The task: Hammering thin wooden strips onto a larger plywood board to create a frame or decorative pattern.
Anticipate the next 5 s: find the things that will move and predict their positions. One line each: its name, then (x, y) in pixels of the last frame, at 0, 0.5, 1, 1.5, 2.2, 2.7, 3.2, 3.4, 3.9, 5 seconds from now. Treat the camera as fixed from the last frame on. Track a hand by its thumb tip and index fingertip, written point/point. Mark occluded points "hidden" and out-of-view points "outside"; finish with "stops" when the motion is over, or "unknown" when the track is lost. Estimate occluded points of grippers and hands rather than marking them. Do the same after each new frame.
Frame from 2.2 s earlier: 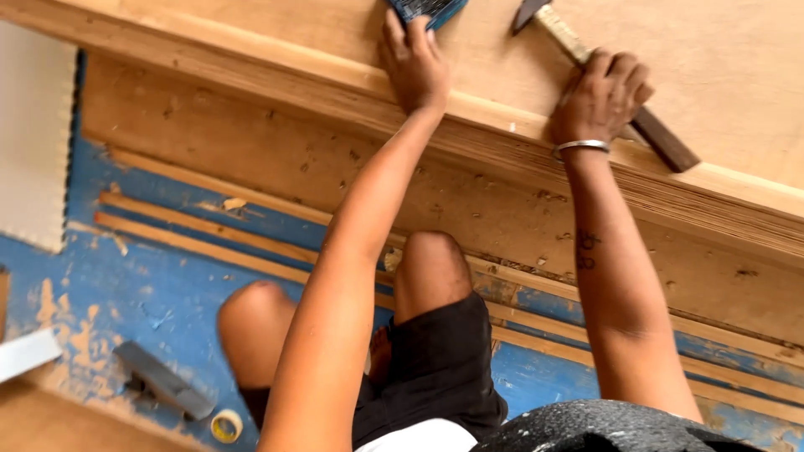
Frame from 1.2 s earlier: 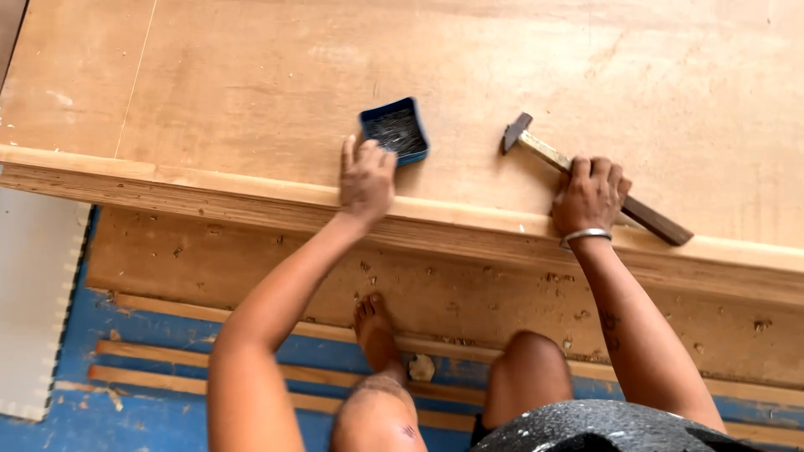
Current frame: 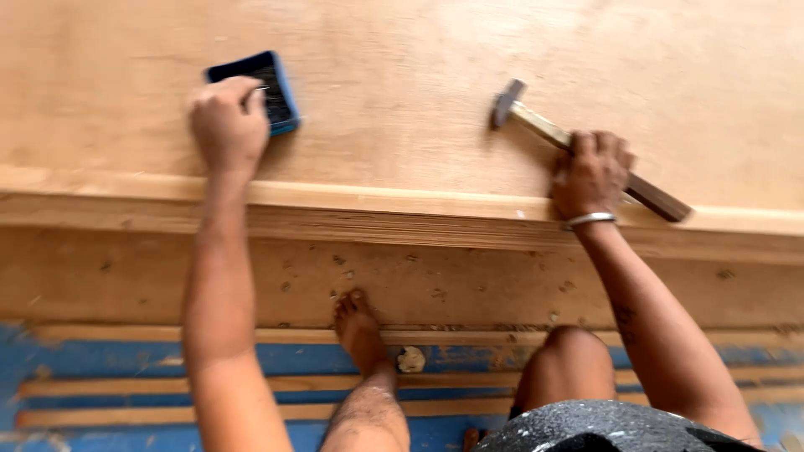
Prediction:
hammer with wooden handle: (580, 152) (593, 151) (585, 143) (587, 147) (586, 240) (517, 245) (527, 251) (532, 254) (534, 255) (530, 232)
small metal nail: hidden (251, 76) hidden hidden (440, 184) stops
left hand: (252, 92)/(257, 84) (240, 79)/(245, 68) (333, 123)/(330, 113) (442, 192)/(446, 189) (438, 186)/(444, 174) (441, 187)/(441, 168) (440, 193)/(443, 169) (421, 200)/(418, 181) (418, 198)/(416, 185) (410, 191)/(417, 184)
right hand: (566, 148)/(574, 143) (572, 149)/(584, 142) (568, 142)/(576, 138) (568, 138)/(582, 128) (565, 263)/(594, 231) (522, 263)/(512, 230) (527, 268)/(520, 231) (530, 269)/(524, 235) (529, 268)/(530, 236) (531, 253)/(537, 231)

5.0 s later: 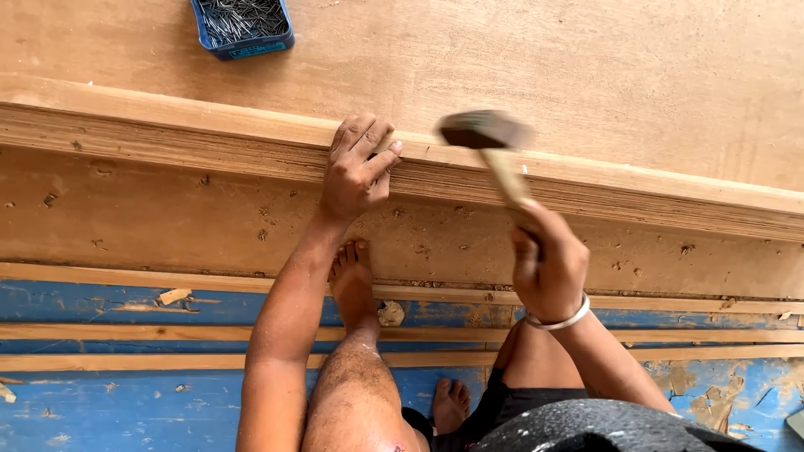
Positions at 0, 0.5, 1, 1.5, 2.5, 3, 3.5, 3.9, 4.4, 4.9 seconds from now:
hammer with wooden handle: (519, 205) (555, 220) (505, 213) (528, 198) (685, 152) (670, 150) (676, 154) (680, 147) (671, 156) (674, 197)
left hand: (392, 152)/(400, 146) (388, 155)/(401, 147) (392, 154)/(404, 147) (394, 150)/(405, 146) (476, 177)/(468, 176) (367, 107)/(351, 127) outside outside (314, 93)/(313, 96) (335, 119)/(332, 118)
right hand: (517, 226)/(527, 203) (528, 223)/(533, 207) (510, 222)/(502, 193) (530, 205)/(523, 176) (676, 151)/(639, 128) (671, 155)/(644, 132) (683, 162)/(646, 133) (684, 161)/(651, 129) (681, 159)/(648, 129) (675, 208)/(667, 183)

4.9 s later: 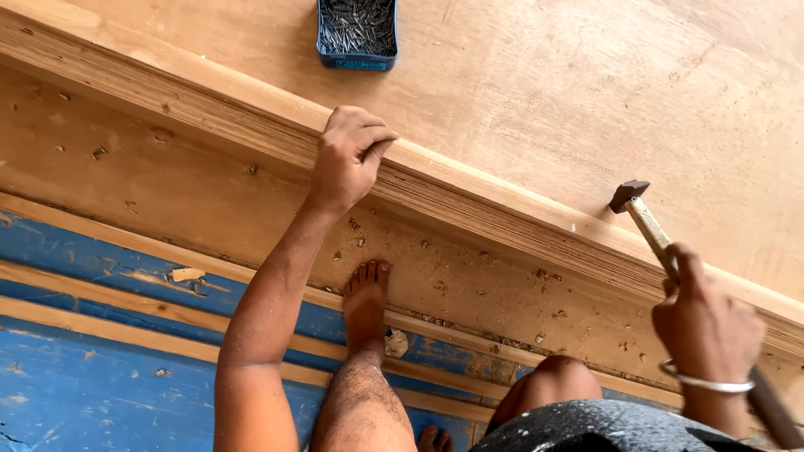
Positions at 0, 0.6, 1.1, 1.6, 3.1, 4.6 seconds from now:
hammer with wooden handle: (681, 274) (515, 220) (479, 206) (484, 223) (512, 210) (498, 190)
left hand: (393, 137)/(391, 136) (404, 144)/(402, 125) (405, 145)/(395, 126) (396, 154)/(392, 122) (379, 149)/(379, 141) (377, 140)/(380, 133)
right hand: (681, 284)/(676, 260) (513, 227)/(519, 203) (476, 221)/(474, 192) (480, 235)/(480, 203) (495, 217)/(496, 196) (492, 204)/(492, 182)

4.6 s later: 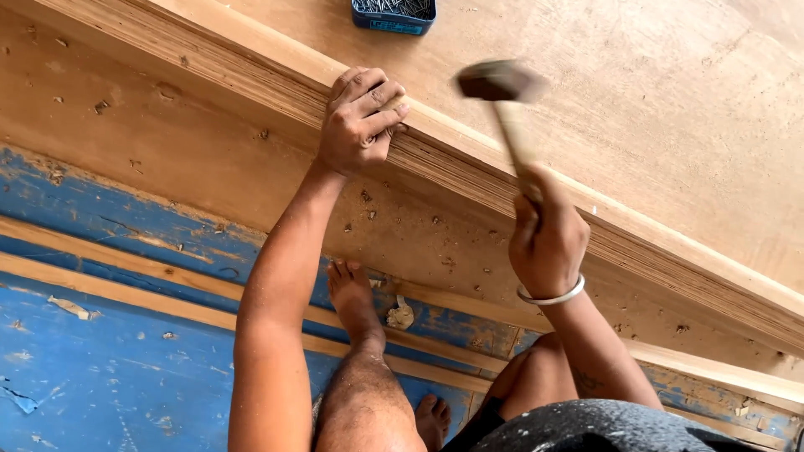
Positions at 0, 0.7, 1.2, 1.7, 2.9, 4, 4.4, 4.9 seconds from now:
hammer with wooden handle: (528, 178) (586, 181) (617, 175) (608, 164) (615, 171) (617, 168) (612, 164) (626, 155)
left hand: (401, 116)/(407, 109) (406, 136)/(415, 128) (414, 155)/(406, 127) (481, 190)/(475, 153) outside outside outside outside
right hand: (519, 192)/(523, 169) (576, 180)/(591, 151) (600, 174)/(613, 169) (593, 163)/(608, 161) (601, 166)/(615, 165) (601, 165)/(617, 162) (598, 160)/(611, 157) (614, 148)/(625, 145)

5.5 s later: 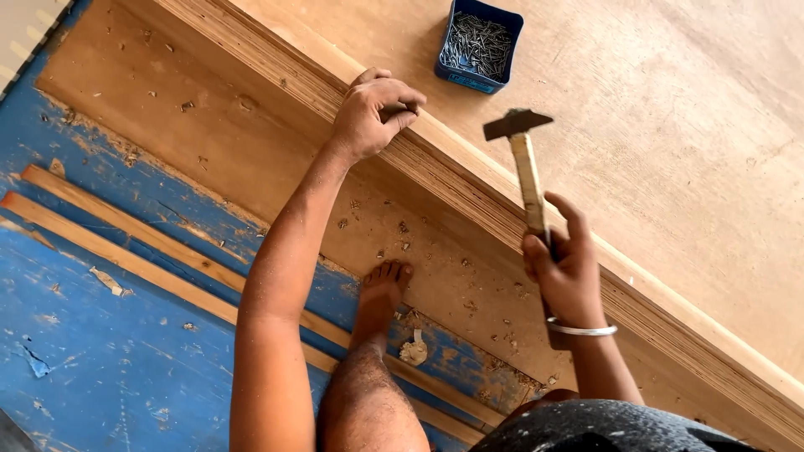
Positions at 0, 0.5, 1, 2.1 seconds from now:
hammer with wooden handle: (538, 226) (488, 189) (483, 197) (507, 193)
small metal nail: (420, 110) (418, 118) (418, 119) (416, 128)
left hand: (419, 111)/(420, 106) (421, 119)/(415, 99) (416, 122)/(412, 93) (402, 123)/(398, 122)
right hand: (529, 240)/(543, 201) (481, 202)/(484, 172) (483, 211)/(479, 183) (496, 203)/(500, 184)

